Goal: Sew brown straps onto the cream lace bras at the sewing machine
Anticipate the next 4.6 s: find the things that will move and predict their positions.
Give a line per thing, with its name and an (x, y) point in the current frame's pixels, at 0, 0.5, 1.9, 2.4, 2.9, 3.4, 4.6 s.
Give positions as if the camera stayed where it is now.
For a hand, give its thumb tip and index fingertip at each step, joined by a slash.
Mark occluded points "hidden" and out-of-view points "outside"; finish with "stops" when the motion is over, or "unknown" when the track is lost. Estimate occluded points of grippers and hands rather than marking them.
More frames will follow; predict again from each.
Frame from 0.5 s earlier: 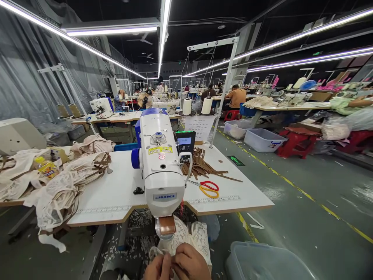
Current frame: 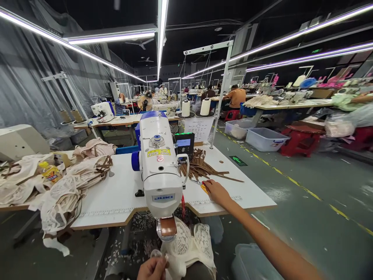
red and yellow scissors: (203, 187) (215, 202) (184, 279) (175, 279) (207, 223) (212, 197) (177, 275)
cream lace bra: (186, 243) (184, 244) (176, 249) (173, 251) (172, 251) (173, 249) (174, 249)
right hand: (207, 186)/(203, 183) (217, 204)/(217, 202) outside/(188, 274) outside/(176, 271) (209, 226)/(208, 217) (215, 198)/(211, 190) outside/(177, 269)

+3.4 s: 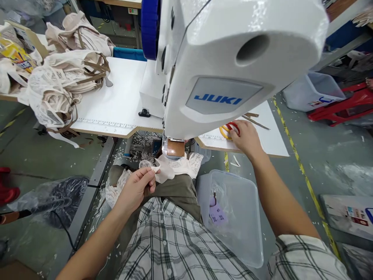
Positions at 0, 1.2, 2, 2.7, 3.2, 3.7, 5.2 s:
red and yellow scissors: (228, 130) (180, 188) (207, 181) (242, 114) stops
cream lace bra: (175, 166) (175, 166) (171, 168) (186, 165) (195, 169) (173, 155) (180, 156)
left hand: (157, 170)/(155, 180) (157, 174)/(158, 183) (152, 168)/(151, 177) (162, 170)/(163, 170) unknown
right hand: (230, 132)/(229, 124) (181, 196)/(175, 179) (204, 178)/(199, 168) (176, 173)/(173, 172) (194, 166)/(184, 166) (185, 141)/(185, 136) (186, 125)/(187, 126)

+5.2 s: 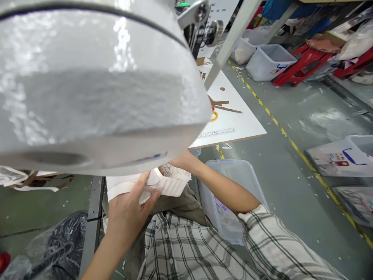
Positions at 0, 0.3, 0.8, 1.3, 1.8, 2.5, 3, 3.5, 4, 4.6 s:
cream lace bra: (157, 182) (158, 181) (158, 181) (156, 180) (156, 177) (153, 179) (170, 184) (178, 182) (176, 181) (174, 179)
left hand: (156, 191)/(146, 170) (156, 191)/(145, 171) (155, 190)/(146, 170) (156, 191)/(147, 171) (158, 193)/(147, 171) (159, 193)/(135, 167) (187, 225)/(167, 195) (168, 216)/(171, 195) (172, 215)/(178, 221) (169, 210)/(173, 207)

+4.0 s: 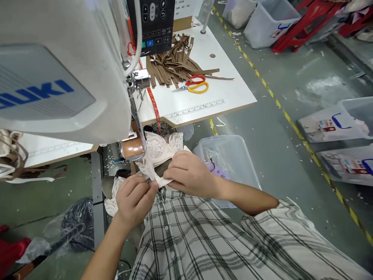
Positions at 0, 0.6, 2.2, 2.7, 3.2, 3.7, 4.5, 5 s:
cream lace bra: (160, 157) (160, 155) (178, 178) (180, 147) (162, 152) stops
cream lace bra: (113, 198) (113, 198) (113, 198) (113, 198) (119, 202) (116, 205) outside (186, 187)
left hand: (154, 185)/(158, 189) (153, 182)/(154, 178) unknown
right hand: (165, 178)/(167, 179) (164, 172)/(163, 172) (219, 176)/(197, 183) unknown

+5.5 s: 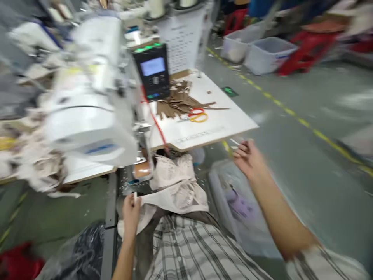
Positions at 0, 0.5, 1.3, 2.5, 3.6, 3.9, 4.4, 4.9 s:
cream lace bra: (178, 198) (165, 216) (170, 227) (161, 219) (164, 205) (164, 205) (163, 205) (158, 190)
brown strap: hidden (171, 188) (166, 195) (153, 193) (161, 182) (162, 184) (162, 186) hidden
left hand: (139, 197)/(136, 195) (152, 213)/(157, 208) (153, 224)/(161, 217) (149, 202)/(152, 201) (146, 195)/(150, 192) (148, 194)/(150, 192) (150, 189)/(153, 192) (133, 183)/(139, 174)
right hand: (244, 140)/(241, 145) (164, 211)/(167, 217) (160, 215)/(165, 217) (150, 217)/(150, 218) (153, 187)/(156, 191) (153, 191)/(155, 195) (154, 189)/(153, 191) (143, 169)/(148, 171)

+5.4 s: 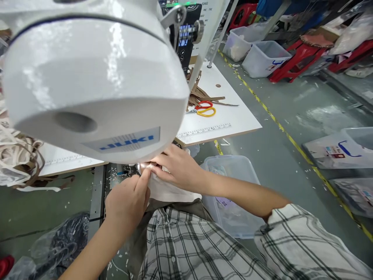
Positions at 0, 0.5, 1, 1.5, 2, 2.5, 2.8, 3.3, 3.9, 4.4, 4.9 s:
cream lace bra: (166, 189) (160, 185) (170, 175) (178, 170) (171, 169) (164, 171) (164, 182) (139, 230) (155, 211) (158, 208) (177, 196)
brown strap: hidden hidden hidden hidden hidden hidden hidden (125, 193) (144, 193) (147, 203) (151, 200)
left hand: (144, 183)/(149, 170) (135, 178)/(147, 169) (151, 175)/(152, 166) (150, 174)/(150, 164) (152, 172)/(149, 162) (139, 180)/(132, 169) (144, 186)/(147, 179) (119, 211)/(126, 218) (136, 198)/(141, 193) (141, 197)/(147, 197) (152, 195)/(151, 200)
right hand: (154, 168)/(150, 165) (159, 174)/(156, 157) (160, 158)/(151, 153) (159, 154)/(148, 150) (161, 155)/(149, 148) (164, 157)/(159, 144) (166, 174)/(172, 180) (125, 200)/(124, 200) (146, 207)/(144, 200) (148, 197)/(143, 196) (207, 111)/(199, 104)

